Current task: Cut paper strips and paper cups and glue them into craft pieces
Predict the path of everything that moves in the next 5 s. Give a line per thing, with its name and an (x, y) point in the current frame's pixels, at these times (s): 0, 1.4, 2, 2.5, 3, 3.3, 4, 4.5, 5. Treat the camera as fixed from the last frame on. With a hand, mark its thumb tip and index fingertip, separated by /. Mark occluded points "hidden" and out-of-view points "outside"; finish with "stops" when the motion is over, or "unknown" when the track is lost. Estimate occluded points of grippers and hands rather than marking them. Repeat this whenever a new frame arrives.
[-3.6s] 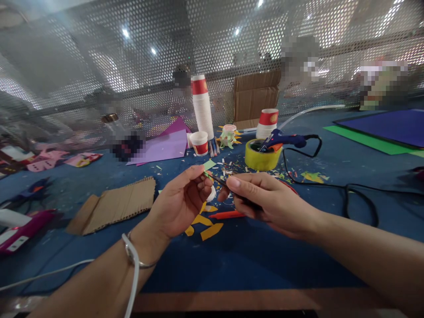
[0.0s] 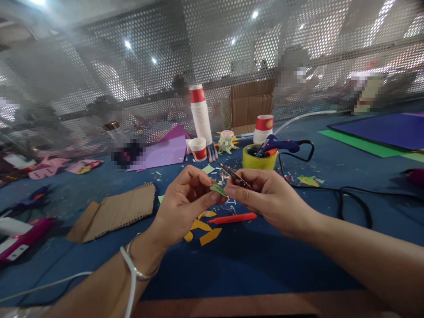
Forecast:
left hand: (221, 195)/(209, 187) (220, 196)/(206, 185) (221, 202)/(221, 186) (219, 192)/(213, 193) (221, 197)/(216, 197) (222, 189)/(218, 189) (222, 187)/(218, 189) (223, 191)/(213, 186) (224, 193)/(212, 185)
right hand: (223, 192)/(233, 198) (224, 192)/(233, 201) (225, 193)/(232, 194) (223, 184)/(234, 198) (223, 191)/(235, 201) (225, 189)/(231, 196) (221, 197)/(227, 201) (222, 191)/(225, 196) (221, 191)/(224, 198)

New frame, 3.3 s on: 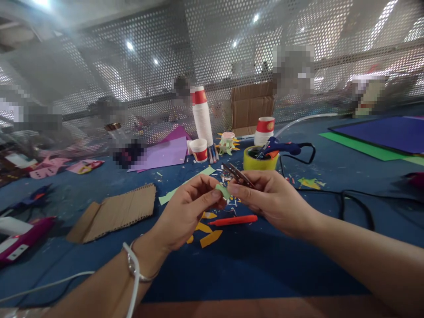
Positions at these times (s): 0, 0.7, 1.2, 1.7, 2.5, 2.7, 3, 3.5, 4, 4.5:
small light green paper piece: (223, 190) (220, 191) (223, 197) (222, 198) (223, 191) (221, 189) (219, 189) (211, 188) (212, 192) (213, 192)
scissors with red handles: (246, 181) (247, 191) (247, 188) (245, 190) (245, 185) (246, 183) (245, 184) (239, 192) (238, 196) (238, 195)
left hand: (223, 191)/(219, 191) (223, 189)/(219, 191) (224, 193)/(214, 188) (225, 195)/(213, 187) (226, 192)/(220, 192) (229, 195)/(218, 187) (225, 193)/(217, 193) (214, 189)/(206, 191) (218, 193)/(209, 193) (217, 194)/(207, 195)
right hand: (226, 191)/(233, 198) (222, 199)/(228, 203) (223, 193)/(226, 198) (222, 193)/(225, 200) (224, 190)/(226, 194) (224, 188)/(227, 194) (222, 190)/(227, 196) (220, 192)/(222, 203) (219, 196)/(227, 207) (219, 195)/(230, 207)

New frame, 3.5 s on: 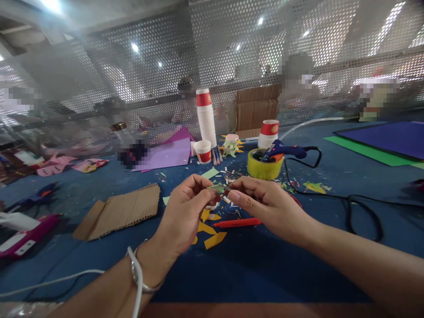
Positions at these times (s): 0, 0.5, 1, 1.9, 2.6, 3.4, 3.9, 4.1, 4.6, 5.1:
small light green paper piece: (217, 189) (218, 193) (220, 193) (223, 194) (225, 192) (227, 196) (223, 198) (223, 197) (226, 197) (223, 193)
scissors with red handles: (245, 193) (245, 197) (245, 197) (246, 198) (246, 191) (249, 195) (247, 203) (247, 200) (249, 195) (248, 191)
left hand: (220, 190)/(212, 192) (224, 194)/(215, 194) (224, 195)/(213, 195) (227, 196)/(214, 199) (224, 193)/(214, 198) (231, 198)/(223, 198) (228, 197)/(224, 201) (228, 198)/(220, 195) (234, 199)/(225, 192) (231, 196)/(224, 194)
right hand: (227, 193)/(228, 204) (226, 197)/(233, 208) (225, 196)/(235, 208) (227, 195)/(236, 211) (230, 187)/(244, 203) (227, 197)/(235, 205) (233, 205)/(236, 209) (231, 204)/(230, 203) (231, 196)/(235, 203) (229, 193)/(234, 199)

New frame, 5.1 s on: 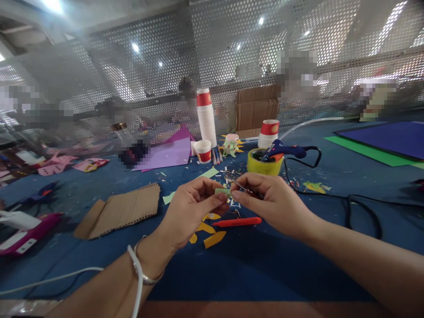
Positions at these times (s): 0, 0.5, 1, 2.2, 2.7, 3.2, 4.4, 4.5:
left hand: (231, 195)/(224, 193) (223, 186)/(218, 188) (230, 191)/(222, 192) (230, 192)/(222, 197) (230, 192)/(222, 197) (232, 194)/(224, 196) (229, 194)/(226, 186) (233, 196)/(226, 196)
right hand: (229, 192)/(233, 198) (227, 191)/(234, 203) (227, 193)/(234, 206) (227, 191)/(246, 209) (232, 178)/(241, 195) (227, 194)/(234, 202) stops

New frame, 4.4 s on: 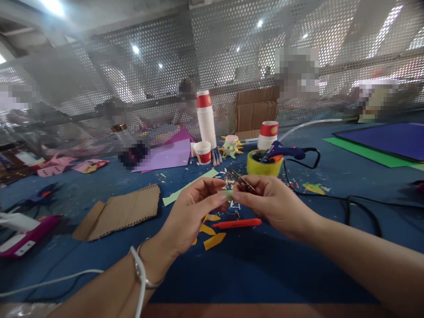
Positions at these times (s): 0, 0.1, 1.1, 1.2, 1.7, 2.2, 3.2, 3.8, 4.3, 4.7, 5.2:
scissors with red handles: (247, 185) (248, 188) (245, 196) (245, 195) (246, 190) (245, 186) (245, 194) stops
left hand: (229, 195)/(226, 188) (233, 197)/(226, 197) (228, 193)/(224, 192) (229, 193)/(225, 192) (230, 194)/(220, 192) (230, 195)/(223, 195) (226, 193)/(221, 193) (230, 193)/(222, 197) stops
right hand: (226, 198)/(238, 201) (226, 197)/(237, 202) (225, 196)/(235, 207) (226, 195)/(234, 208) (232, 182)/(239, 197) (227, 188)/(240, 201) (227, 193)/(235, 208) (228, 194)/(247, 211) (226, 192)/(250, 209) stops

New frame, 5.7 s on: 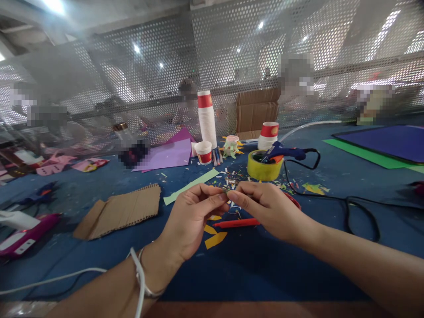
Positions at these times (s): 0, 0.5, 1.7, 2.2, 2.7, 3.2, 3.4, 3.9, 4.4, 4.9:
scissors with red handles: (248, 196) (249, 195) (249, 193) (246, 195) (247, 197) (247, 199) (247, 199) (248, 199) (248, 192) (245, 184)
left hand: (231, 194)/(223, 196) (228, 192)/(220, 194) (228, 189)/(220, 189) (227, 193)/(215, 191) (229, 195)/(213, 192) (232, 198)/(213, 195) (233, 198)/(214, 195) (233, 200)/(209, 192) (230, 195)/(209, 191) (229, 194)/(228, 196)
right hand: (228, 192)/(251, 209) (230, 191)/(254, 208) (230, 193)/(234, 200) (228, 195)/(241, 205) (227, 196)/(241, 207) (228, 198)/(245, 210) (228, 198)/(247, 211) (228, 197)/(243, 212) (231, 188)/(250, 205) (231, 188)/(240, 199)

